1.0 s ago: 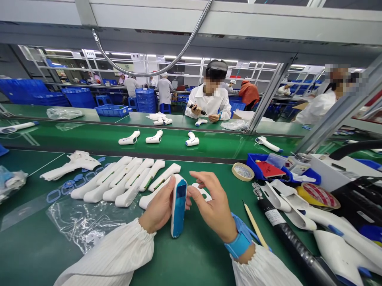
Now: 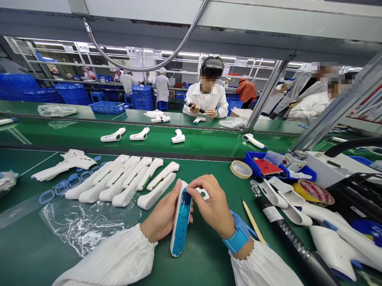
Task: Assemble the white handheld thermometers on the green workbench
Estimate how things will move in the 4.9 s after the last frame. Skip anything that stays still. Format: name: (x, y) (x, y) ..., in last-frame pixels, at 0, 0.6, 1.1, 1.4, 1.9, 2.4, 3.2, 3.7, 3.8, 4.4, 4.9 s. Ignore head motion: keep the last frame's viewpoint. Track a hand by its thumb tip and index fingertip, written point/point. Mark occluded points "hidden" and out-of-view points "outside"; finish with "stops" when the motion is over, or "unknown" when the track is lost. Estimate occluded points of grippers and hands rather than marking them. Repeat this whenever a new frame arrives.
white handheld thermometer body: (180, 218) (179, 223) (179, 221) (173, 208) (160, 188) (154, 186) (171, 205) (175, 199) (175, 199) (188, 206) (193, 213)
blue protective film: (181, 220) (180, 225) (180, 224) (173, 216) (161, 230) outside hidden hidden hidden hidden hidden
white oval faceplate with round hole: (204, 195) (204, 195) (204, 195) (204, 195) (204, 195) (204, 195) (204, 195) (210, 201) (206, 202) (209, 197) (225, 187)
left hand: (181, 181)/(191, 197) (182, 181)/(190, 202) (179, 179)/(187, 196) (167, 169)/(176, 185) (152, 162)/(164, 169) (147, 161)/(160, 164) (171, 175)/(180, 179) (164, 174)/(172, 168) (163, 174)/(170, 169) (170, 182)/(177, 181) (184, 211)/(188, 193)
right hand: (191, 186)/(190, 191) (194, 192)/(188, 194) (191, 194)/(188, 199) (180, 211)/(175, 216) (172, 252)/(167, 263) outside (345, 216)/(348, 210) (208, 205)/(210, 197) (207, 203)/(210, 199) (211, 196)/(208, 199) (223, 190)/(218, 188)

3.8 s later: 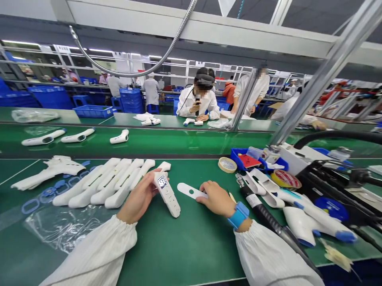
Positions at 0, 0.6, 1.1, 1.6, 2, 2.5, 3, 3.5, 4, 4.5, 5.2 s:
white handheld thermometer body: (167, 195) (179, 200) (184, 205) (187, 211) (188, 211) (187, 213) stops
white oval faceplate with round hole: (195, 193) (197, 188) (208, 179) (216, 189) (202, 197) (188, 210) stops
left hand: (155, 172)/(162, 168) (162, 179)/(169, 178) (176, 204)/(179, 188) (178, 214)/(181, 202) (178, 216)/(180, 198) stops
right hand: (198, 197)/(200, 193) (200, 189)/(198, 192) (210, 182)/(206, 182) (218, 184)/(204, 189) (203, 202)/(199, 193) (196, 218)/(192, 202) (194, 218)/(190, 203) stops

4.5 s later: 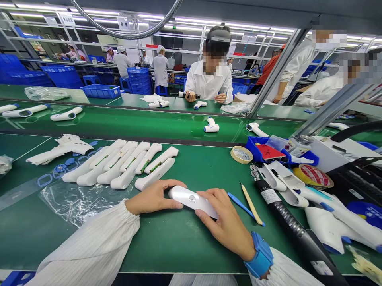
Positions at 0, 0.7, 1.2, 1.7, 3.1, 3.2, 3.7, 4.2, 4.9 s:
white handheld thermometer body: (193, 203) (193, 204) (189, 197) (183, 204) (192, 189) (191, 187) (191, 187) (192, 188) (193, 190)
white oval faceplate with round hole: (195, 202) (194, 201) (193, 194) hidden (192, 186) (191, 185) (191, 185) (192, 187) (193, 188)
left hand: (183, 207)/(187, 189) (183, 207)/(188, 188) (186, 196)/(186, 180) (173, 197)/(187, 180) (195, 204)/(195, 189) (194, 201)/(194, 185) (192, 198)/(192, 180) (190, 199)/(191, 179) (195, 200)/(194, 182)
right hand: (200, 209)/(196, 193) (200, 210)/(195, 194) (197, 206)/(192, 192) (196, 207)/(179, 208) (207, 179)/(203, 161) (212, 169)/(204, 162) (212, 166)/(201, 165) (210, 167)/(202, 170) (211, 167)/(203, 169)

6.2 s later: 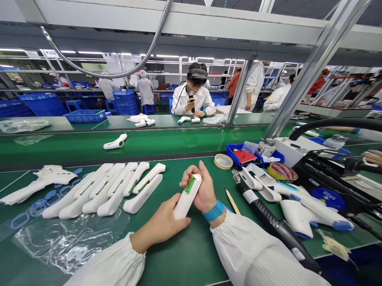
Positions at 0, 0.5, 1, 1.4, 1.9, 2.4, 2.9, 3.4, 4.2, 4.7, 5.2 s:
white handheld thermometer body: (187, 197) (185, 194) (187, 205) (172, 200) (172, 202) (174, 205) (173, 209) (173, 205) (188, 203) (190, 208) (190, 207)
white oval faceplate with round hole: hidden hidden hidden (171, 198) (171, 199) (174, 204) (173, 208) (173, 204) (188, 202) (190, 207) (190, 206)
left hand: (190, 217)/(189, 207) (180, 205)/(181, 200) (183, 231)/(184, 225) (169, 187)/(183, 196) (168, 187)/(186, 196) (187, 220)/(185, 212) (181, 228)/(178, 223) (187, 221)/(179, 218) (197, 230)/(187, 219) (184, 235)/(182, 226) (192, 235)/(187, 228)
right hand: (199, 160)/(193, 173) (202, 162)/(187, 173) (190, 170)/(190, 191) (188, 170)/(181, 173) (185, 172)/(177, 173) (188, 171)/(175, 172) (187, 173)/(172, 180) (185, 170)/(171, 178) (196, 164)/(195, 183) (191, 170)/(196, 187) (189, 169)/(194, 187)

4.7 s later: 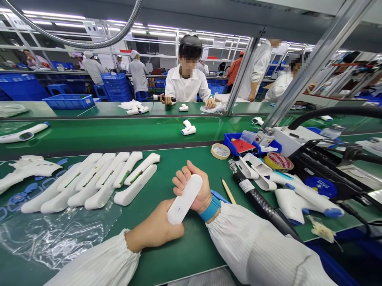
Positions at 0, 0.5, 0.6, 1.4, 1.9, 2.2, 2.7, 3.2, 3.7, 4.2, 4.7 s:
white handheld thermometer body: (185, 200) (185, 199) (185, 199) (182, 196) (159, 198) (154, 195) (152, 189) (149, 190) (148, 181) (144, 181) (132, 195)
white oval faceplate with round hole: (185, 199) (185, 198) (185, 198) (169, 197) (159, 197) (154, 192) (152, 188) (149, 189) (148, 180) (144, 180) (132, 195)
left hand: (179, 227)/(176, 218) (187, 227)/(181, 220) (193, 218)/(187, 219) (172, 206)/(176, 201) (163, 175)/(174, 190) (150, 168)/(166, 185) (137, 164)/(158, 175) (129, 162)/(150, 170) (127, 163)/(141, 164) (123, 160)/(134, 161) (107, 157)/(121, 164)
right hand: (187, 161)/(191, 179) (184, 160)/(190, 178) (185, 159)/(190, 179) (191, 157)/(191, 179) (173, 168)/(168, 163) (173, 169)/(170, 161) (171, 174)/(169, 163) (170, 176)/(169, 165) (173, 173)/(173, 163) (167, 179)/(168, 169) (145, 211)/(144, 195)

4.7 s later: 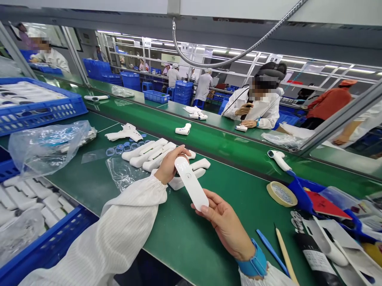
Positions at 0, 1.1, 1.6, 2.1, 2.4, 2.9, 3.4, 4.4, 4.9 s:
white handheld thermometer body: (192, 184) (199, 186) (237, 206) (243, 220) (240, 222) (237, 214) (226, 216) (238, 223) (231, 219)
white oval faceplate with round hole: (192, 184) (199, 186) (237, 205) (243, 219) (240, 221) (237, 213) (226, 215) (238, 222) (232, 218)
left hand: (184, 145)/(190, 155) (195, 151)/(194, 166) (229, 233)/(231, 224) (223, 237)/(228, 230) (220, 241)/(224, 233) (233, 236)/(229, 228) (245, 219)/(230, 229) (229, 238)/(227, 231) (243, 239)/(230, 235)
right hand: (202, 204)/(199, 189) (214, 190)/(204, 196) (279, 184)/(249, 192) (263, 184)/(260, 209) (252, 186)/(255, 211) (245, 183)/(248, 196) (246, 177)/(236, 193) (253, 180)/(253, 209) (249, 177)/(249, 201)

